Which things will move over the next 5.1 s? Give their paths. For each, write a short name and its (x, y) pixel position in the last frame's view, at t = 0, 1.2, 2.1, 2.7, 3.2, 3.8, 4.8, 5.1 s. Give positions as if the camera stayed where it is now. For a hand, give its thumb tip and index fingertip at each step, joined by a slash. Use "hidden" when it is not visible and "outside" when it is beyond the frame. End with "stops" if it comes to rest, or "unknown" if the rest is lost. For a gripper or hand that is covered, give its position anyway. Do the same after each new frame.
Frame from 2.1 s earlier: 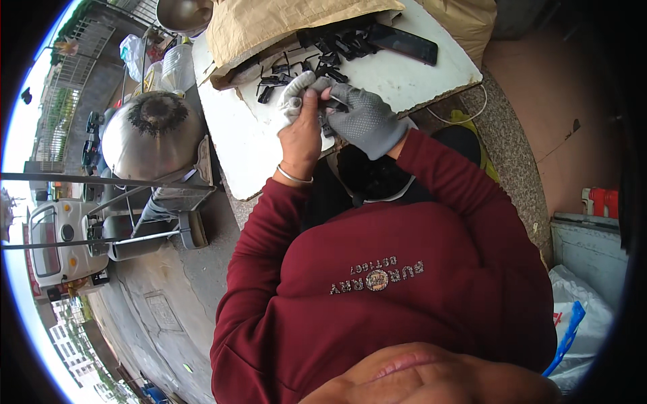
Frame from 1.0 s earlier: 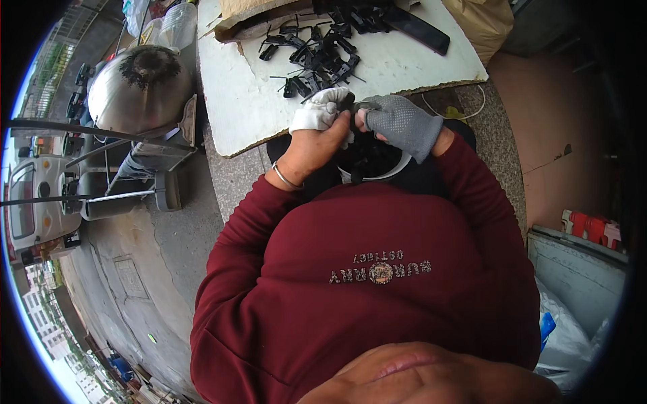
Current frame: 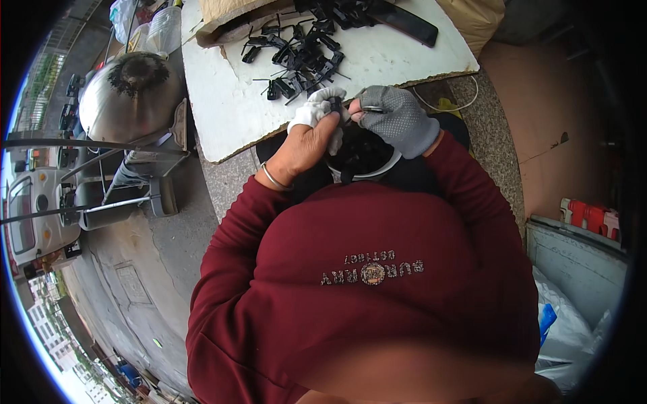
small metal tool: (371, 108) hidden (407, 58) (411, 46) (413, 38) (366, 77) (352, 98) (348, 104)
black plastic clip part: hidden hidden (387, 72) (382, 46) (384, 36) (351, 77) (347, 90) (307, 94)
left hand: (336, 116)/(341, 99) (337, 115)/(342, 96) (393, 75)/(391, 63) (385, 55)/(383, 45) (391, 44)/(387, 36) (354, 88)/(356, 77) (352, 99)/(349, 86) (312, 100)/(309, 85)
right hand: (355, 121)/(353, 111) (336, 73)/(345, 69) (392, 70)/(395, 68) (431, 9)/(436, 0) (412, 44)/(409, 48) (357, 82)/(363, 102) (354, 98)/(353, 107) (334, 118)/(333, 110)

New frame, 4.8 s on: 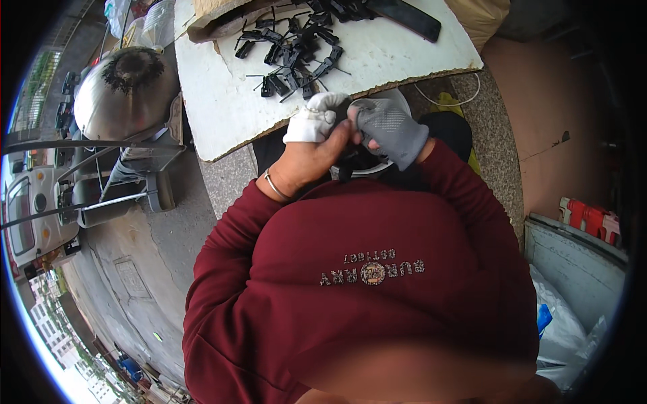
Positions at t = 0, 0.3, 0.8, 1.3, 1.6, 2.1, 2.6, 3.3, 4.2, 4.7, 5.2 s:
small metal tool: (348, 119) (343, 125) (337, 125) (321, 141) (324, 91) (358, 99) (405, 112) hidden (331, 132) (309, 134) (317, 133)
black plastic clip part: (343, 109) (296, 114) (313, 135) (308, 143) hidden hidden hidden hidden hidden hidden hidden
black plastic clip part: (322, 70) (322, 70) (322, 70) (322, 70) (322, 70) (322, 80) (337, 109) (333, 117) (332, 116) (326, 123) hidden
left hand: (348, 120)/(345, 105) (302, 121)/(299, 102) (321, 146)/(326, 130) (312, 158)/(320, 140) (320, 146)/(322, 126) (312, 84)/(326, 80) (389, 118)/(388, 108) (318, 146)/(322, 147) (314, 149)/(321, 138) (303, 153)/(305, 136) (289, 132)/(296, 120)
right hand: (350, 118)/(349, 127) (328, 140)/(326, 131) (321, 144)/(328, 141) (309, 146)/(317, 159) (318, 96)/(329, 89) (350, 100)/(352, 94) (387, 122)/(400, 111) (311, 137)/(321, 157) (317, 142)/(326, 142) (298, 141)/(305, 147) (297, 90)/(294, 84)

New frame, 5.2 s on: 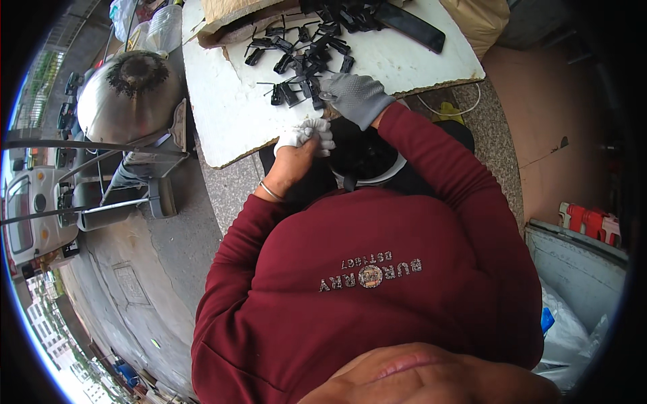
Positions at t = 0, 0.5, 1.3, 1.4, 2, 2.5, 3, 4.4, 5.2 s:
black plastic clip part: hidden (339, 120) (330, 137) (326, 137) (323, 130) (329, 140) hidden hidden hidden
black plastic clip part: hidden (330, 95) (330, 95) (330, 95) (330, 95) (330, 95) (318, 91) (321, 130) (324, 134)
left hand: (322, 135)/(328, 123) (331, 113)/(336, 108) (333, 144)/(337, 137) (332, 143)/(336, 141) (327, 136)/(327, 120) (336, 150)/(341, 141) (320, 142)/(322, 123) (327, 147)/(326, 133) (326, 144)/(323, 129)
right hand: (330, 95)/(326, 89) (354, 143)/(352, 133) (329, 142)/(341, 156) (326, 139)/(338, 156) (346, 148)/(346, 138) (329, 145)/(342, 159) (327, 97)/(324, 81) (322, 135)/(331, 135) (332, 154)/(328, 141)

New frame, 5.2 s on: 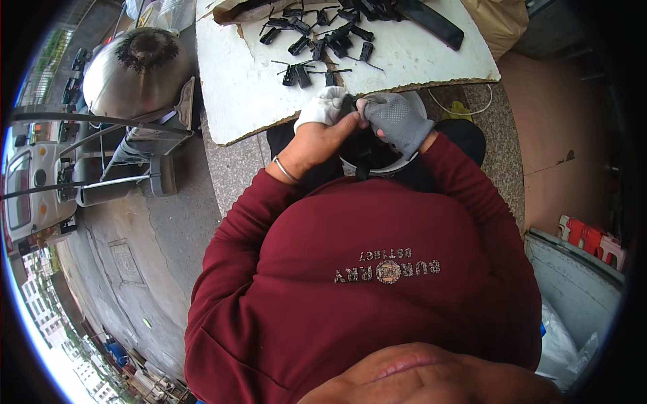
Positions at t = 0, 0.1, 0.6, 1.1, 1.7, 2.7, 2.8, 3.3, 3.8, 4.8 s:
small metal tool: hidden (372, 109) (386, 104) (365, 110) (351, 101) (358, 114) (353, 123) (360, 98) (364, 99) (370, 101)
black plastic clip part: (348, 105) (345, 99) (357, 101) (351, 107) (334, 98) hidden hidden hidden hidden hidden
black plastic clip part: (331, 79) (331, 79) (331, 79) (331, 79) (331, 79) (339, 93) (341, 94) (343, 100) stops
left hand: (353, 112)/(350, 96) (350, 109)/(347, 93) (357, 116)/(366, 102) (354, 117)/(359, 108) (345, 117)/(348, 109) (342, 100)/(335, 90) (343, 101)/(339, 90) (349, 111)/(349, 98) (355, 105)/(353, 102) (352, 110)/(357, 101)
right hand: (357, 124)/(354, 111) (360, 119)/(360, 114) (372, 116)/(371, 105) (365, 128)/(365, 128) (344, 120)/(347, 120) (342, 131)/(355, 129) (340, 133)/(356, 127) (351, 105)/(357, 115) (349, 104)/(353, 113) (359, 114)/(366, 117)

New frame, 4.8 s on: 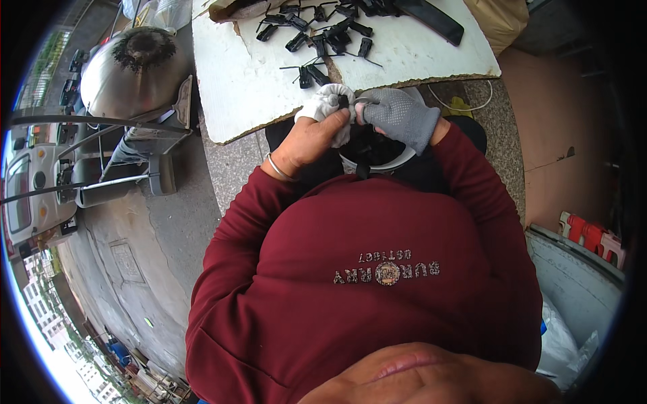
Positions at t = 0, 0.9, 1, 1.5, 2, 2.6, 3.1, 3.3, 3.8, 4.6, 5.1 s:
small metal tool: (367, 100) (390, 61) (385, 79) (375, 91) (378, 96) (382, 102) (388, 106) (381, 96) (363, 108) (351, 109) (341, 109)
black plastic clip part: (365, 47) (366, 47) (349, 65) (352, 102) (357, 104) (330, 91) (351, 100) (359, 104) (351, 112) hidden hidden
black plastic clip part: (317, 75) (317, 75) (317, 75) (317, 75) (317, 75) (317, 75) (317, 75) (317, 75) (317, 75) (309, 72) (331, 112)
left hand: (348, 110)/(353, 101) (343, 87)/(352, 81) (335, 80)/(349, 77) (358, 112)/(357, 100) (363, 108)/(362, 115) (339, 95)/(342, 83) (351, 106)/(357, 89) (363, 115)/(369, 104) (353, 120)/(358, 113) (307, 110)/(317, 107) (328, 109)/(334, 106)
right hand: (356, 114)/(363, 117) (380, 65)/(383, 63) (371, 86)/(373, 83) (357, 104)/(370, 102) (354, 106)/(360, 124) (367, 115)/(368, 110) (370, 121)/(372, 114) (363, 112)/(369, 108) (364, 137)/(355, 128) (316, 80)/(318, 68) (335, 122)/(328, 96)

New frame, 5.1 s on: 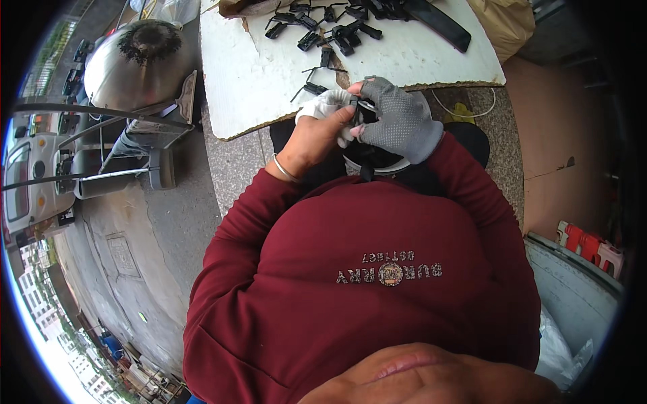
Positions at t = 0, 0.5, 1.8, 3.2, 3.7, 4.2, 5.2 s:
small metal tool: (366, 107) (382, 101) (390, 101) (366, 112) (360, 99) (355, 84) (362, 107)
black plastic clip part: (355, 109) (366, 121) (365, 106) (348, 112) hidden hidden hidden
black plastic clip part: (315, 89) (315, 89) (315, 89) (315, 89) (304, 86) (329, 92) (348, 115)
black plastic clip part: (327, 58) (327, 58) (327, 58) (327, 58) (327, 58) (317, 67) (326, 78)
left hand: (352, 106)/(356, 103) (362, 122)/(362, 110) (362, 109)/(359, 101) (355, 126)/(360, 108) (326, 131)/(329, 125) (334, 107)/(334, 92) (353, 116)/(354, 112)
right hand: (359, 120)/(354, 93) (368, 108)/(373, 112) (369, 122)/(366, 119) (358, 135)/(354, 125) (312, 95)/(320, 81) (344, 104)/(342, 84) (352, 114)/(357, 126)

